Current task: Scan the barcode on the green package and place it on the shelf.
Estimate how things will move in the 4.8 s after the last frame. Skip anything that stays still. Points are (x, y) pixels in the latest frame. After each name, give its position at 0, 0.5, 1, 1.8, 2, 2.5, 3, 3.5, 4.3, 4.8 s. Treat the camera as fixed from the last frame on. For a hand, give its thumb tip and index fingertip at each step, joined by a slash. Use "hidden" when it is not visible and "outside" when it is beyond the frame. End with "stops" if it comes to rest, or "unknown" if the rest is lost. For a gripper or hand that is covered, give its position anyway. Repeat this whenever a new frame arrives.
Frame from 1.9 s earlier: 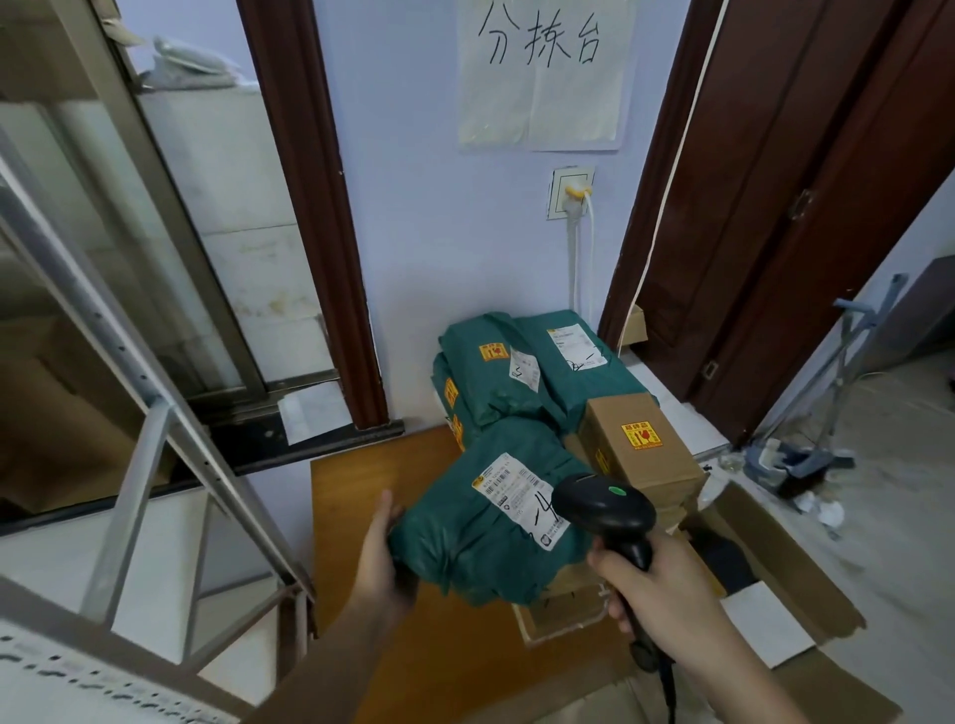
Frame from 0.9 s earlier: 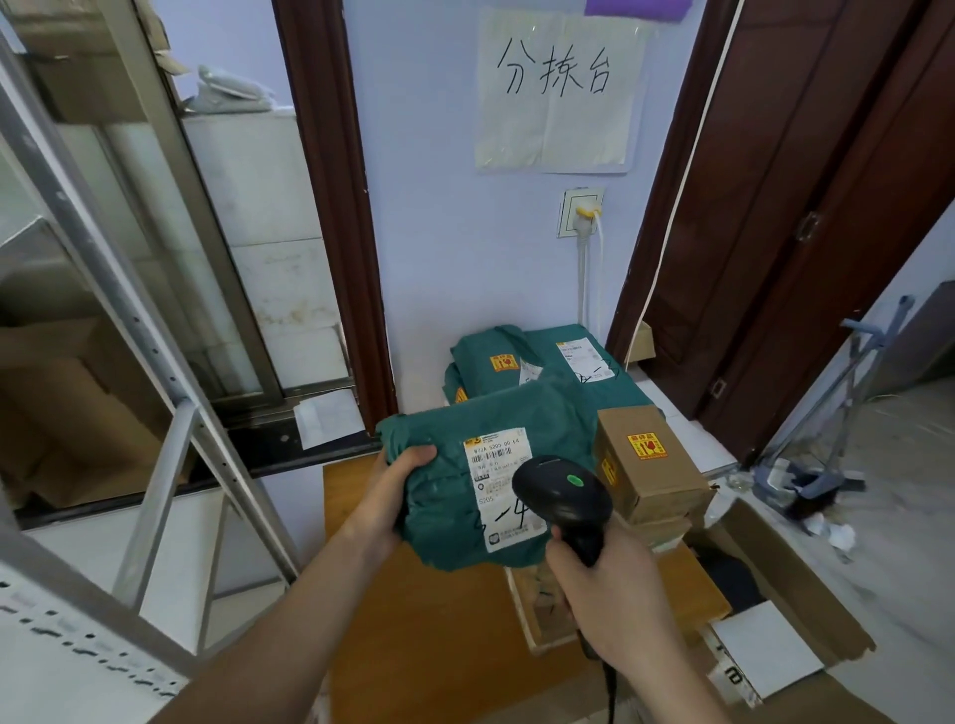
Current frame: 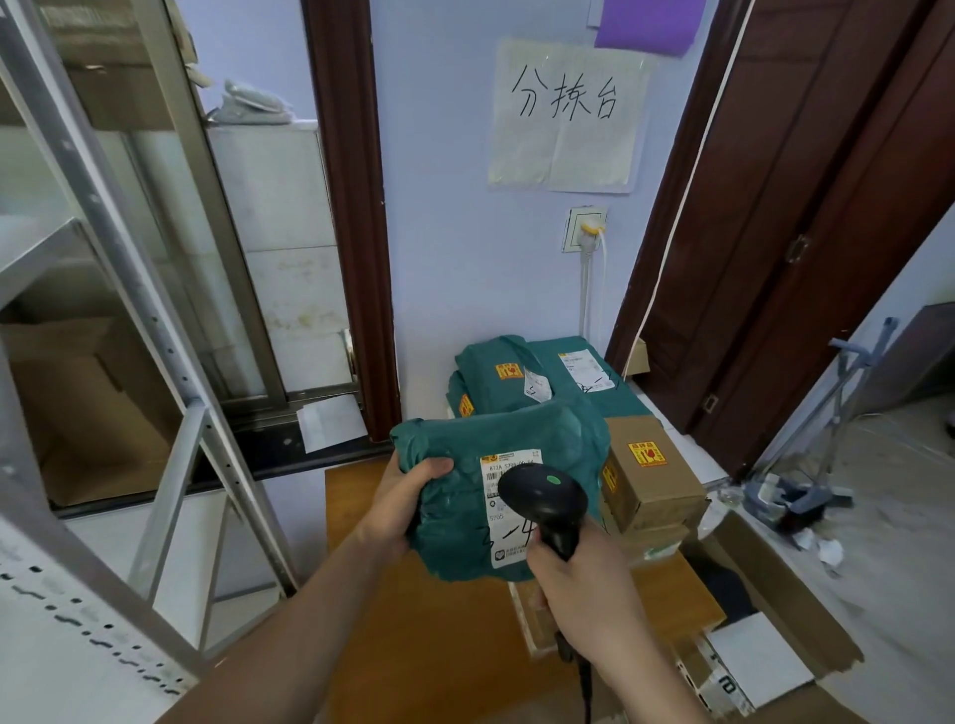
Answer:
black barcode scanner: (551, 509) (543, 530) (514, 550) (492, 561) (478, 564) (376, 711) outside hidden hidden hidden
wide green package marked 3-4: (500, 487) (474, 495) (441, 510) (408, 530) (383, 549) outside hidden hidden hidden hidden
left hand: (458, 468)/(447, 443) (444, 479)/(433, 451) (422, 491)/(416, 459) (403, 506)/(392, 472) (372, 516)/(363, 486) outside/(90, 712) unknown
right hand: (533, 543)/(538, 553) (526, 570)/(531, 571) (493, 590)/(499, 585) (465, 598)/(471, 616) (450, 604)/(462, 621) outside outside unknown

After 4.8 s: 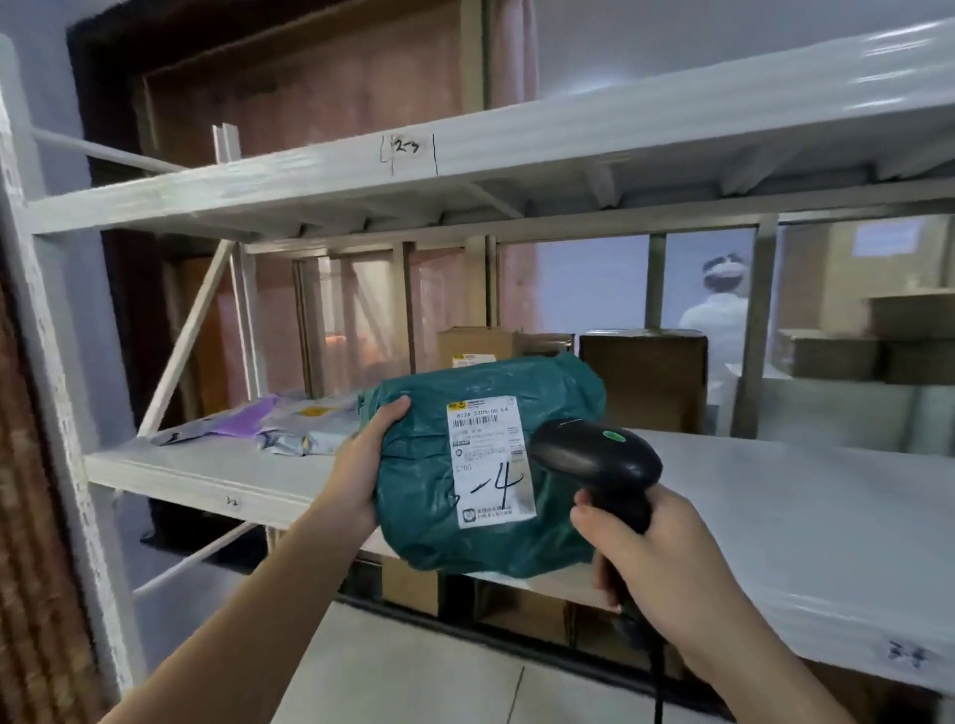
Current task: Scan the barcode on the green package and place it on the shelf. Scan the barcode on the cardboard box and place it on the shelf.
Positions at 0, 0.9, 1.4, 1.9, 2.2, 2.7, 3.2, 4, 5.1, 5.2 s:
black barcode scanner: (604, 472) (623, 440) (616, 451) (626, 460) (650, 483) outside hidden hidden hidden hidden
wide green package marked 3-4: (482, 463) (522, 456) (513, 449) (509, 446) (480, 438) (514, 447) stops
left hand: (418, 407)/(424, 418) (507, 423)/(493, 399) (484, 462)/(491, 410) (473, 460)/(477, 405) (548, 467)/(551, 417) outside unknown
right hand: (575, 510)/(581, 517) (599, 465)/(604, 472) (593, 478)/(596, 484) (601, 487)/(603, 492) (625, 514)/(629, 524) outside unknown

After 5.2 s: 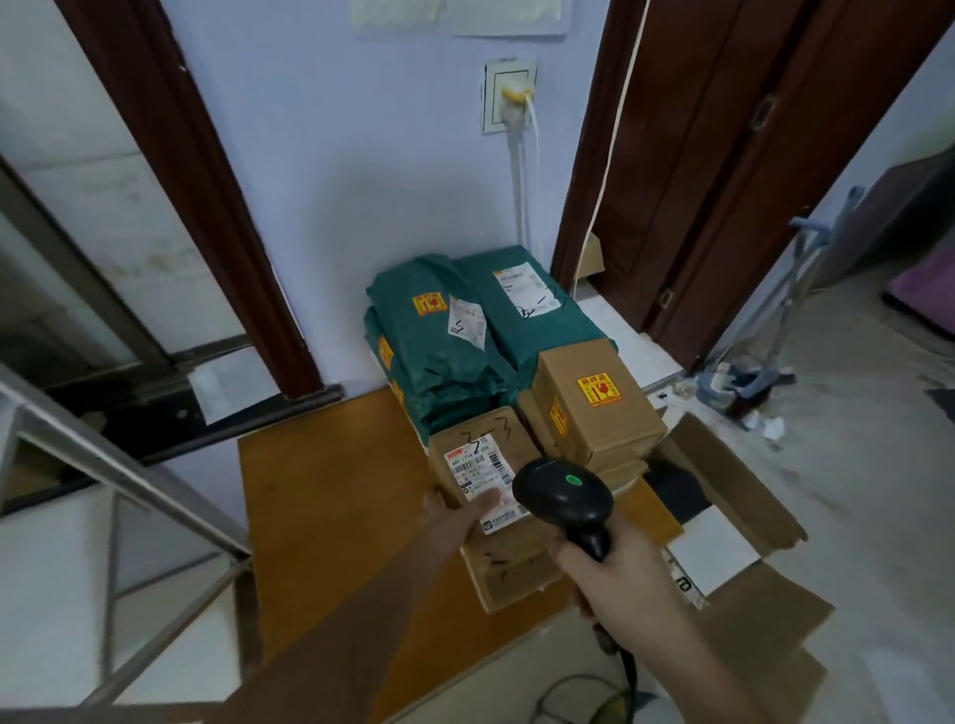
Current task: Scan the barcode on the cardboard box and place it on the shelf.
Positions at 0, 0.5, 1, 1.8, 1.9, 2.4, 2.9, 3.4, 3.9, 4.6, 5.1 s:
black barcode scanner: (570, 508) (542, 500) (521, 504) (474, 563) (464, 579) outside hidden hidden hidden hidden hidden
cardboard box marked 3-3: (489, 475) (498, 474) (490, 473) (442, 510) (430, 516) (301, 622) outside hidden hidden hidden hidden
left hand: (502, 499)/(450, 494) (508, 510)/(448, 461) (496, 511)/(426, 450) (447, 556)/(366, 482) (437, 565)/(357, 491) (315, 687)/(215, 625) outside unknown
right hand: (551, 550)/(560, 544) (527, 545)/(536, 531) (509, 548)/(514, 530) (454, 614)/(468, 607) (446, 639)/(459, 629) outside unknown

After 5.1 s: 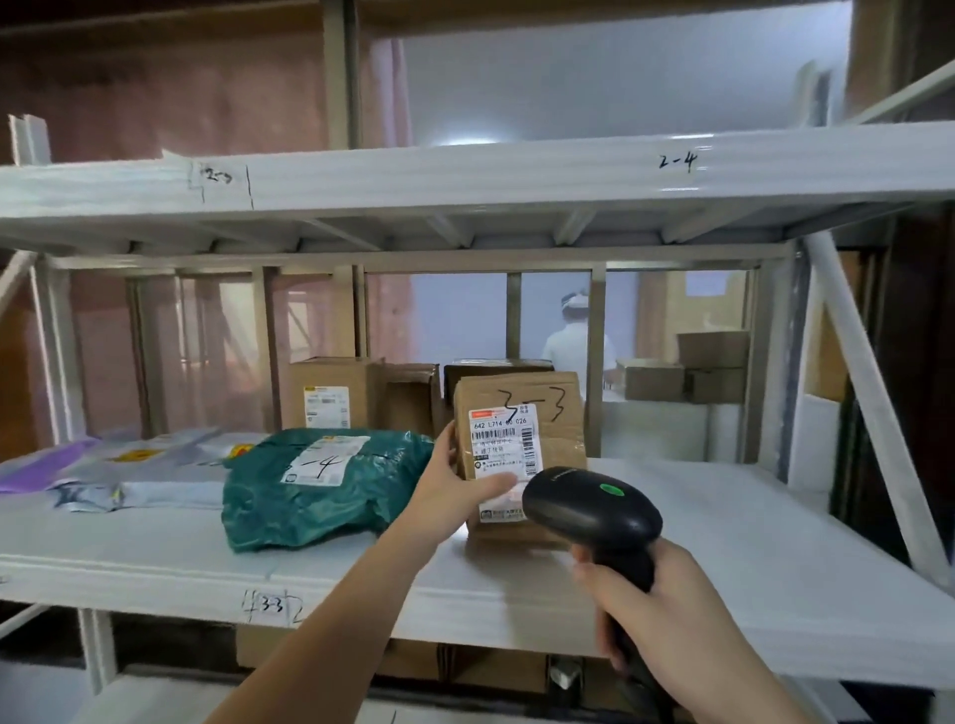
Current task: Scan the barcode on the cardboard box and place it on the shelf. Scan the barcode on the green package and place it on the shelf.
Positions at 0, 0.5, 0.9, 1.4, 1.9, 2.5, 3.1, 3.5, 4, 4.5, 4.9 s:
black barcode scanner: (600, 522) (601, 510) (619, 507) (646, 515) (703, 537) outside hidden outside outside outside outside
cardboard box marked 3-3: (521, 452) (502, 454) (508, 470) (506, 471) (459, 454) hidden hidden hidden hidden hidden hidden
left hand: (514, 487)/(473, 428) (493, 428)/(486, 441) (477, 422)/(471, 405) (566, 483)/(540, 429) (575, 467)/(554, 416) outside outside outside outside outside outside
right hand: (575, 564)/(576, 564) (580, 552)/(580, 541) (596, 542)/(596, 536) (628, 557)/(627, 554) (685, 573)/(690, 581) outside unknown

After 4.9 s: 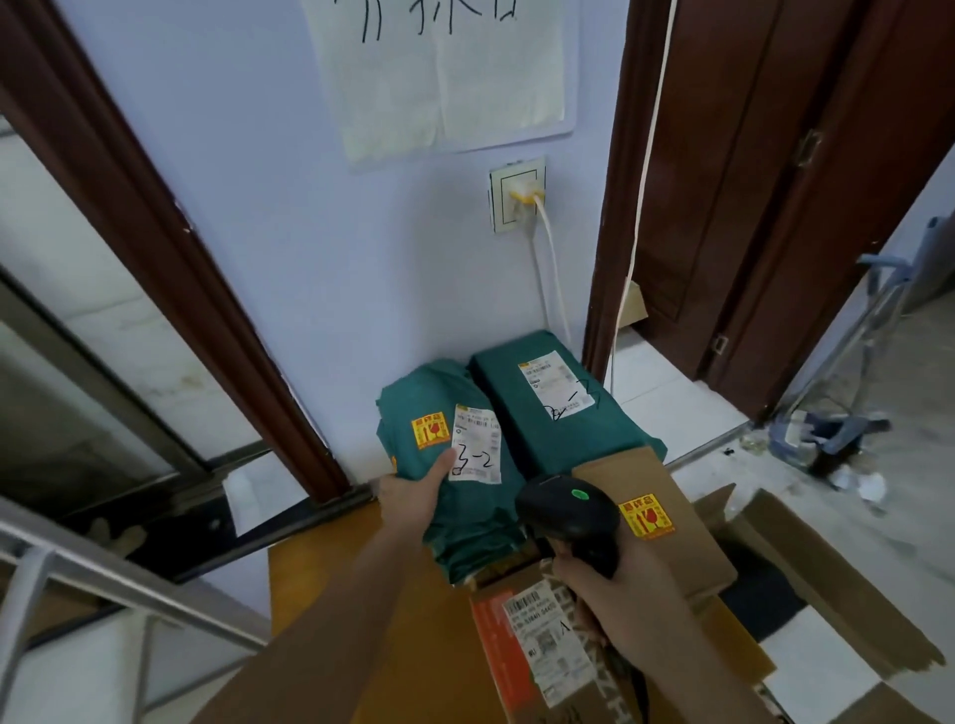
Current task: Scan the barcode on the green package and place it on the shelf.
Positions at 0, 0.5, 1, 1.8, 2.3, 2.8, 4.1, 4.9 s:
black barcode scanner: (576, 519) (554, 519) (548, 505) (519, 515) (507, 559) (448, 667) hidden hidden
green package marked 3-2: (449, 448) (453, 440) (439, 454) (427, 480) (411, 500) (351, 598) hidden hidden
left hand: (455, 445)/(413, 480) (467, 455)/(441, 470) (454, 491)/(444, 487) (466, 559)/(454, 513) (446, 568)/(441, 524) (368, 638)/(375, 597) unknown
right hand: (558, 563)/(563, 559) (535, 566)/(542, 565) (524, 547)/(530, 561) (495, 560)/(501, 562) (479, 605)/(481, 600) outside unknown

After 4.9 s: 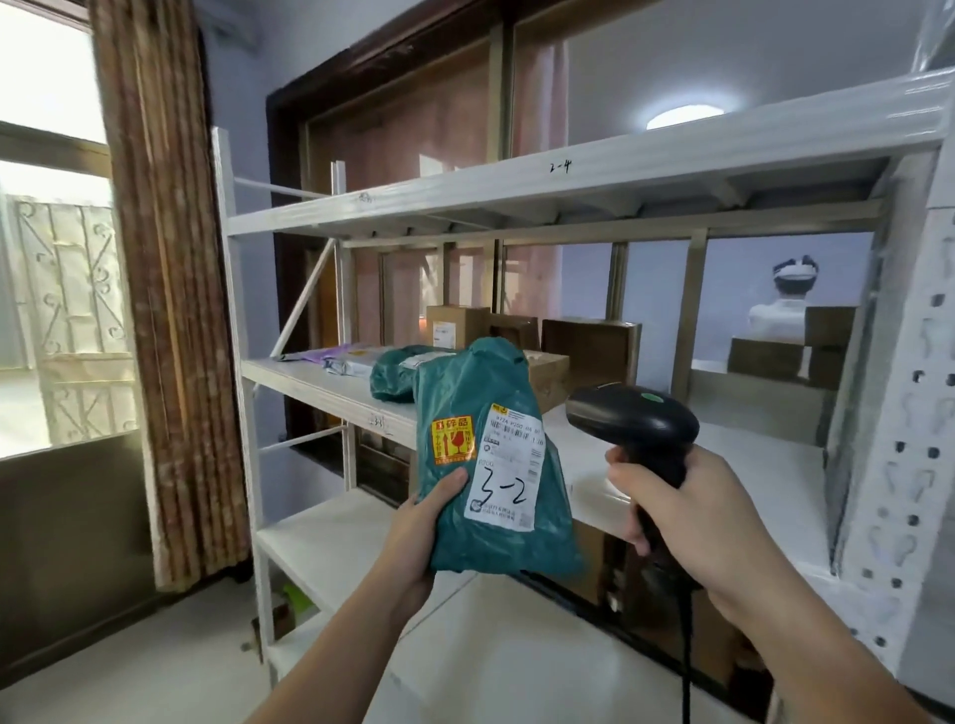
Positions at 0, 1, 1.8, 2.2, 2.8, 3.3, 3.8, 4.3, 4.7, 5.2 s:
black barcode scanner: (640, 430) (604, 385) (621, 394) (631, 401) (700, 486) outside hidden hidden hidden outside
green package marked 3-2: (489, 460) (544, 396) (556, 390) (563, 387) (531, 383) (531, 383) hidden hidden hidden hidden
left hand: (470, 474)/(476, 474) (553, 388)/(550, 400) (589, 418)/(577, 381) (593, 411)/(582, 382) (711, 480)/(726, 430) outside outside outside outside outside
right hand: (614, 464)/(609, 463) (584, 407)/(587, 413) (604, 409)/(608, 421) (616, 416)/(619, 424) (672, 506)/(675, 513) outside unknown

